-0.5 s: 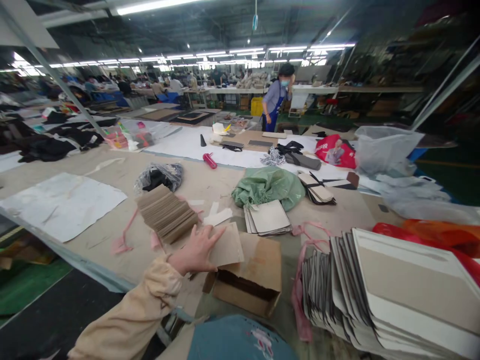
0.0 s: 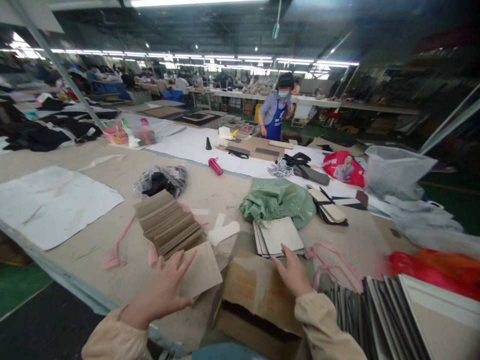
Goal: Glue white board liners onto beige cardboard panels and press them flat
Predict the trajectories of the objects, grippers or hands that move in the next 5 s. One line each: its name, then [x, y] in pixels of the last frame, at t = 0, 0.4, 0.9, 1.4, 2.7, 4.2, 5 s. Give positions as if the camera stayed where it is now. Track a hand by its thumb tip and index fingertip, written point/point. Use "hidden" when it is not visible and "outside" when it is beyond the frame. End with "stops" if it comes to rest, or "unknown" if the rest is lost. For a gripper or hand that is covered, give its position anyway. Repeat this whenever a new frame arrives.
beige cardboard panel: [198, 270] [192, 270] [199, 261] [215, 262] [266, 280] [264, 286] [265, 285]
white board liner: [281, 235] [282, 236] [269, 244] [262, 302] [267, 295] stops
left hand: [189, 300]/[194, 252] [185, 297]/[186, 252] [195, 287]/[191, 243] [215, 291]/[203, 237] [278, 343]/[283, 274] [240, 279]/[236, 286] [240, 281]/[236, 286]
right hand: [277, 259]/[283, 247] [267, 252]/[272, 242] [296, 271]/[289, 265] [300, 302]/[290, 304] [282, 304]/[282, 302] [291, 292]/[292, 294] [291, 287]/[292, 290]

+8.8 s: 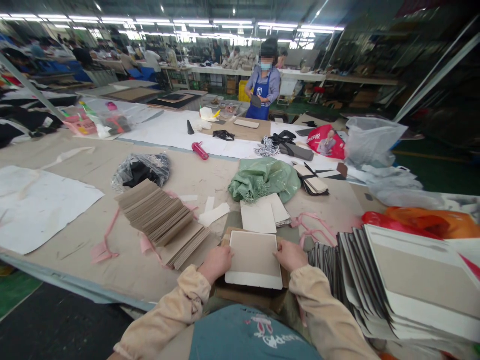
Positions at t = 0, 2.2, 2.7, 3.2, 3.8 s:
glue bottle with red nozzle: hidden hidden hidden [324, 323] [258, 263]
left hand: [232, 253]/[228, 257] [240, 287]/[253, 264] [238, 285]/[248, 263] [246, 295]/[247, 264] [240, 287]/[245, 264]

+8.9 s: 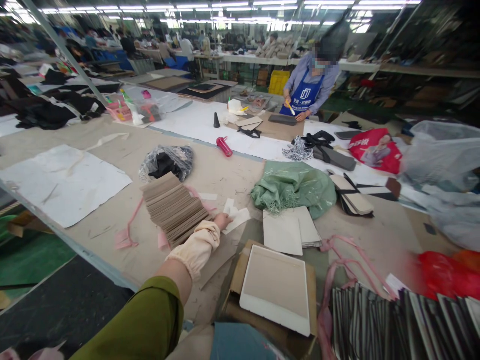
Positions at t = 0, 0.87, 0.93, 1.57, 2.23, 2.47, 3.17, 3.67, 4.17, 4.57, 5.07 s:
narrow white strip: [237, 220] [250, 243] [261, 263] [273, 300] [281, 262] stops
left hand: [232, 220]/[229, 218] [244, 237]/[245, 239] [249, 252]/[250, 255] [263, 301]/[256, 298] [263, 258]/[257, 256] [262, 256]/[257, 253] [259, 297]/[264, 293] [259, 297]/[264, 293] [259, 295]/[264, 292] [259, 295]/[264, 293] [265, 283]/[265, 256]

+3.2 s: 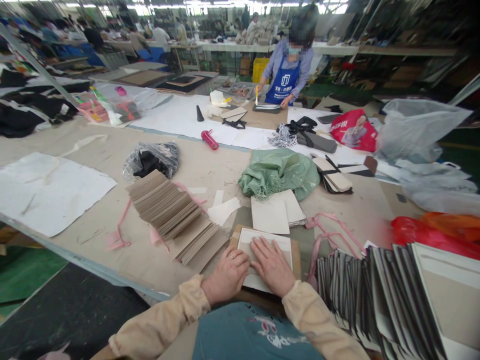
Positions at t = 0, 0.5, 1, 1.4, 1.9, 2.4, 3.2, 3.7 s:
beige cardboard panel: [263, 257] [263, 257] [263, 257] [263, 257] [263, 257] [263, 257] [269, 272] [309, 319]
white board liner: [263, 261] [263, 261] [263, 261] [263, 261] [263, 261] [263, 261] [269, 272] [310, 320]
narrow white strip: [265, 239] [265, 239] [265, 239] [265, 239] [265, 239] [265, 239] [272, 244] [309, 277]
left hand: [248, 272]/[253, 268] [248, 273]/[252, 269] [248, 271]/[253, 268] [248, 271]/[253, 269] [254, 261]/[252, 237] unknown
right hand: [254, 261]/[251, 245] [250, 260]/[248, 243] [263, 261]/[267, 242] [266, 261]/[271, 243] [261, 263]/[267, 242] [281, 258]/[295, 244] [302, 266]/[299, 253] [381, 312]/[354, 301]

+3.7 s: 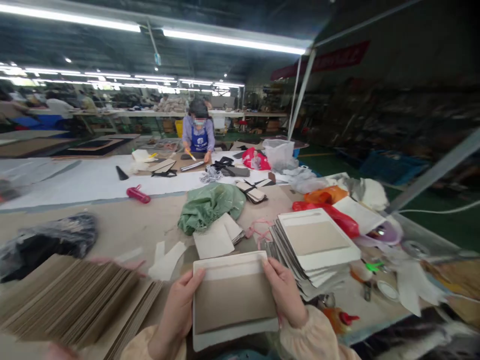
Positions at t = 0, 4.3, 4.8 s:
beige cardboard panel: [234, 300] hidden [316, 235]
white board liner: [234, 299] hidden [314, 237]
narrow white strip: [231, 269] hidden [304, 215]
beige cardboard panel: hidden [120, 304] [142, 281]
left hand: [205, 270]/[210, 265] [106, 324]/[110, 324] [122, 305]/[127, 297]

